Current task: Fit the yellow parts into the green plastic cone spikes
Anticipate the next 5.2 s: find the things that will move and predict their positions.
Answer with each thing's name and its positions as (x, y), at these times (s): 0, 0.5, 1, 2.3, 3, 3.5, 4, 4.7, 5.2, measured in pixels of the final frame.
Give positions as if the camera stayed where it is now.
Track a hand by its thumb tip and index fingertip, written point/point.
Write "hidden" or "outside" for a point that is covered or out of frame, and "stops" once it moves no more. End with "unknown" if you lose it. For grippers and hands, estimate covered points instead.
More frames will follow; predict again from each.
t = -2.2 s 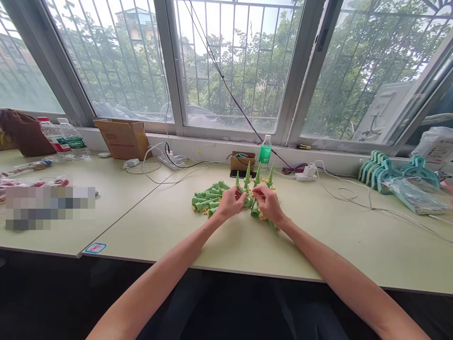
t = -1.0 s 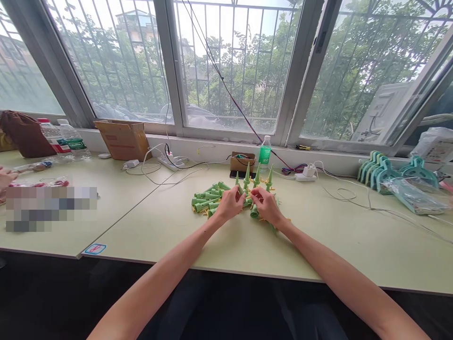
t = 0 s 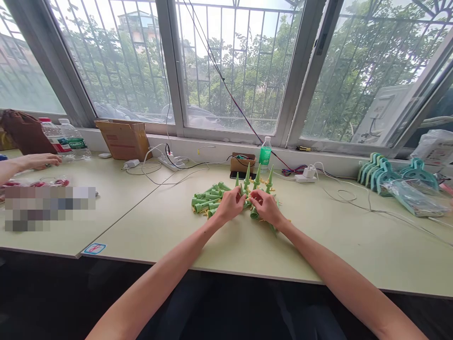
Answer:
left hand: (246, 195)/(240, 200) (247, 195)/(240, 199) (247, 195)/(241, 200) (250, 205)/(246, 207) (248, 201)/(245, 206) (248, 201)/(245, 206) (248, 202)/(248, 204) stops
right hand: (251, 198)/(250, 198) (251, 198)/(250, 199) (250, 198)/(252, 202) (254, 194)/(262, 204) (252, 197)/(249, 198) (250, 198)/(248, 200) (250, 198)/(250, 204) (251, 195)/(250, 201) (252, 195)/(248, 198)

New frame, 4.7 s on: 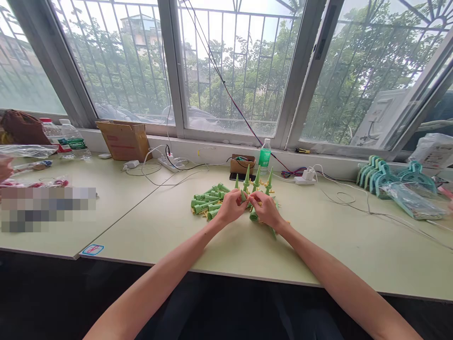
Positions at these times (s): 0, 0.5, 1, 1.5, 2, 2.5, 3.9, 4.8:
left hand: (247, 201)/(247, 203) (247, 201)/(247, 203) (247, 202)/(248, 205) (248, 202)/(247, 205) (247, 201)/(249, 196) (249, 190)/(248, 194) (251, 201)/(248, 191) (248, 199)/(246, 193)

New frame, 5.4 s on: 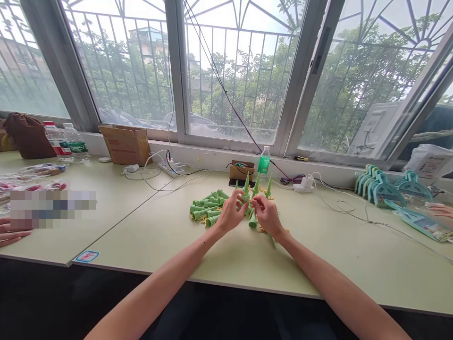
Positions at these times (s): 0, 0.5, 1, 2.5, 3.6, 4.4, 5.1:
left hand: (249, 203)/(245, 195) (250, 201)/(245, 194) (247, 198)/(244, 194) (247, 197)/(248, 207) (250, 207)/(248, 205) (246, 197)/(244, 196) (252, 204)/(247, 199)

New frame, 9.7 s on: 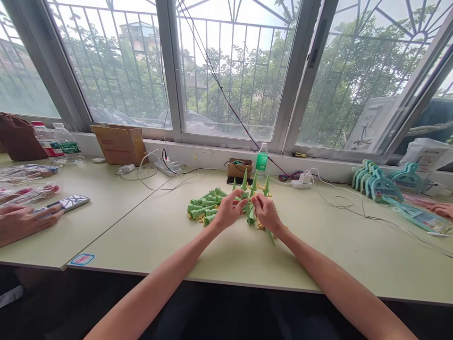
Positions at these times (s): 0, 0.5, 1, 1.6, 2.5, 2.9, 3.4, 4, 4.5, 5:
green plastic cone spike: (245, 195) (246, 193) (243, 198) (246, 202) (247, 197) (248, 198) (245, 200) (248, 205) (247, 197) (247, 195)
left hand: (248, 200)/(246, 195) (248, 199)/(246, 190) (238, 188)/(244, 207) (246, 194)/(246, 207) (250, 203)/(251, 198) (249, 203)/(252, 197) (244, 191)/(243, 203) (249, 200)/(244, 206) (250, 203)/(245, 199) (250, 202)/(246, 196)

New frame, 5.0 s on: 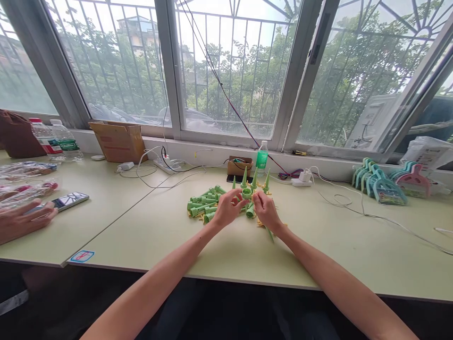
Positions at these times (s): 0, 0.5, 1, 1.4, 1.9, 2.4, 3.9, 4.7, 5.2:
green plastic cone spike: (246, 193) (246, 193) (242, 197) (243, 200) (244, 202) (245, 191) (244, 196) (247, 199) (246, 195)
left hand: (249, 200)/(245, 194) (248, 199)/(246, 192) (239, 187)/(239, 194) (246, 193)/(241, 196) (247, 194)/(242, 193) (249, 198)/(243, 191) (242, 189)/(243, 196) (249, 194)/(245, 195) (251, 201)/(246, 192)

